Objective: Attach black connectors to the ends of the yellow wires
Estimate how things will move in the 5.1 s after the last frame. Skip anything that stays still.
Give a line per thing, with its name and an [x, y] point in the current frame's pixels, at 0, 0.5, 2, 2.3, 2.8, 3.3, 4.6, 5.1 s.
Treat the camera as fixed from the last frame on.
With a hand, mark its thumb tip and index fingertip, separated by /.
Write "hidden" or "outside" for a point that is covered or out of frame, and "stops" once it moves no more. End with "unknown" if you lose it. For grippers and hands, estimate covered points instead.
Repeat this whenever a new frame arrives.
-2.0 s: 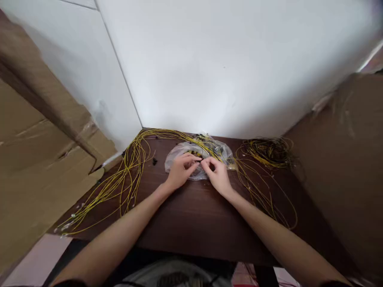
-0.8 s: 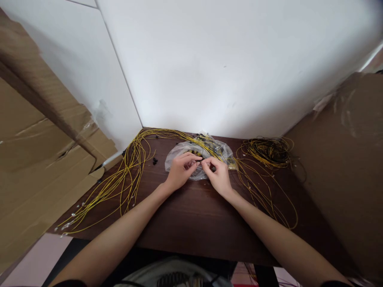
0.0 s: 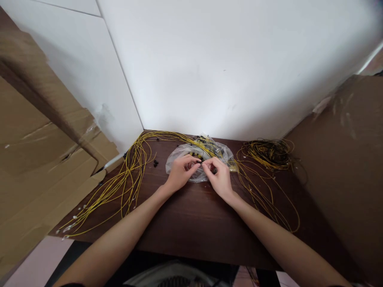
left hand: [201, 164]/[202, 162] [199, 161]/[198, 156] [199, 163]/[198, 164] [198, 162]/[197, 165] [195, 156]/[194, 160] [179, 145]/[178, 149] [191, 152]/[191, 154] [200, 163]/[201, 163]
right hand: [205, 164]/[204, 168] [204, 166]/[203, 170] [201, 168]/[199, 164] [201, 167]/[200, 169] [202, 168]/[202, 169] [203, 168]/[203, 171] [205, 165]/[202, 160] [202, 167]/[199, 164]

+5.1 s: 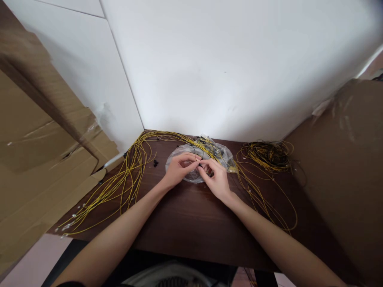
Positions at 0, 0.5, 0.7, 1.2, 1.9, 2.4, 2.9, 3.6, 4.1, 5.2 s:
left hand: [200, 163]/[201, 164] [199, 162]/[197, 165] [199, 162]/[196, 165] [198, 161]/[197, 164] [198, 159]/[196, 161] [197, 157]/[197, 160] [194, 157]/[194, 156] [195, 157]/[195, 158] [195, 155]/[193, 158] [195, 159]/[195, 156]
right hand: [201, 168]/[198, 165] [201, 168]/[201, 170] [201, 168]/[202, 170] [201, 168]/[202, 171] [201, 167]/[203, 171] [201, 167]/[203, 171] [201, 166]/[202, 169] [200, 168]/[200, 171] [200, 168]/[204, 174] [201, 168]/[197, 169]

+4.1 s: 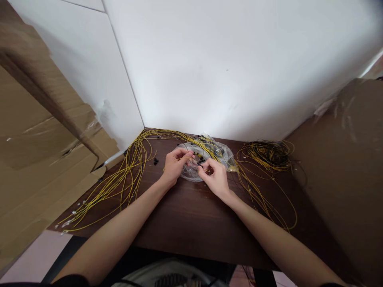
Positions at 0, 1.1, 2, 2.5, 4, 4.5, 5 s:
left hand: [195, 154]/[193, 157] [195, 157]/[195, 154] [198, 161]/[200, 159] [198, 164]/[203, 164] [200, 162]/[204, 163] [194, 155]/[197, 156] [194, 154]/[197, 154]
right hand: [200, 167]/[204, 172] [201, 167]/[198, 168] [203, 166]/[201, 170] [204, 169]/[205, 173] stops

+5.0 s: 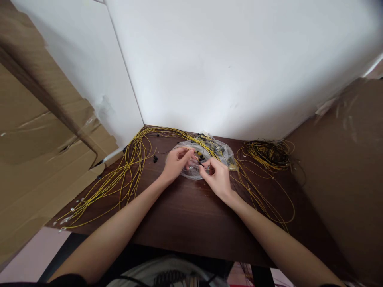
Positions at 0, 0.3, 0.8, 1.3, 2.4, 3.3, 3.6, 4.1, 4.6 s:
thin yellow wire: [233, 175] [233, 176] [232, 178] [231, 179] [228, 183] [219, 177] [216, 175] [213, 173] [211, 171]
left hand: [194, 152]/[197, 153] [199, 159]/[201, 165] [184, 144]/[187, 149] [173, 137]/[176, 141] [175, 138]/[179, 144] [196, 153]/[198, 162] [190, 146]/[193, 153] [200, 160]/[198, 169] [195, 154]/[197, 159]

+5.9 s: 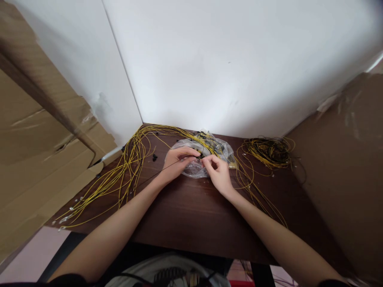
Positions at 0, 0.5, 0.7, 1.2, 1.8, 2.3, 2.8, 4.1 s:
small black connector: [199, 157] [199, 156] [199, 156] [197, 155] [195, 152] [193, 152] [197, 158] [168, 135]
thin yellow wire: [208, 166] [209, 168] [209, 168] [206, 166] [202, 161] [201, 161] [201, 162] [195, 149]
left hand: [199, 158]/[200, 156] [197, 157]/[200, 155] [197, 158]/[200, 156] [196, 157]/[200, 157] [197, 156]/[198, 152] [195, 155]/[197, 152] [201, 162]/[203, 157] [174, 138]/[173, 135]
right hand: [204, 159]/[202, 166] [204, 166]/[203, 163] [203, 168]/[204, 166] [203, 167]/[205, 166] [203, 164]/[202, 166] [202, 164]/[203, 164] [200, 164]/[202, 165] [212, 155]/[211, 168]

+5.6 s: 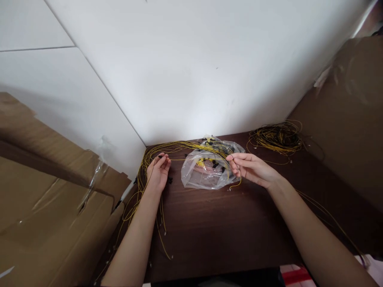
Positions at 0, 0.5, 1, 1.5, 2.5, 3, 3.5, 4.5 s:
thin yellow wire: [196, 159] [203, 158] [206, 153] [206, 152] [204, 157] [204, 157] [205, 157] [204, 145]
right hand: [235, 161]/[226, 160] [244, 151]/[240, 156] [255, 152]/[253, 147] [265, 143]/[263, 141] [244, 151]/[249, 148] [244, 153]/[246, 147] [251, 151]/[246, 155] [262, 141]/[253, 127]

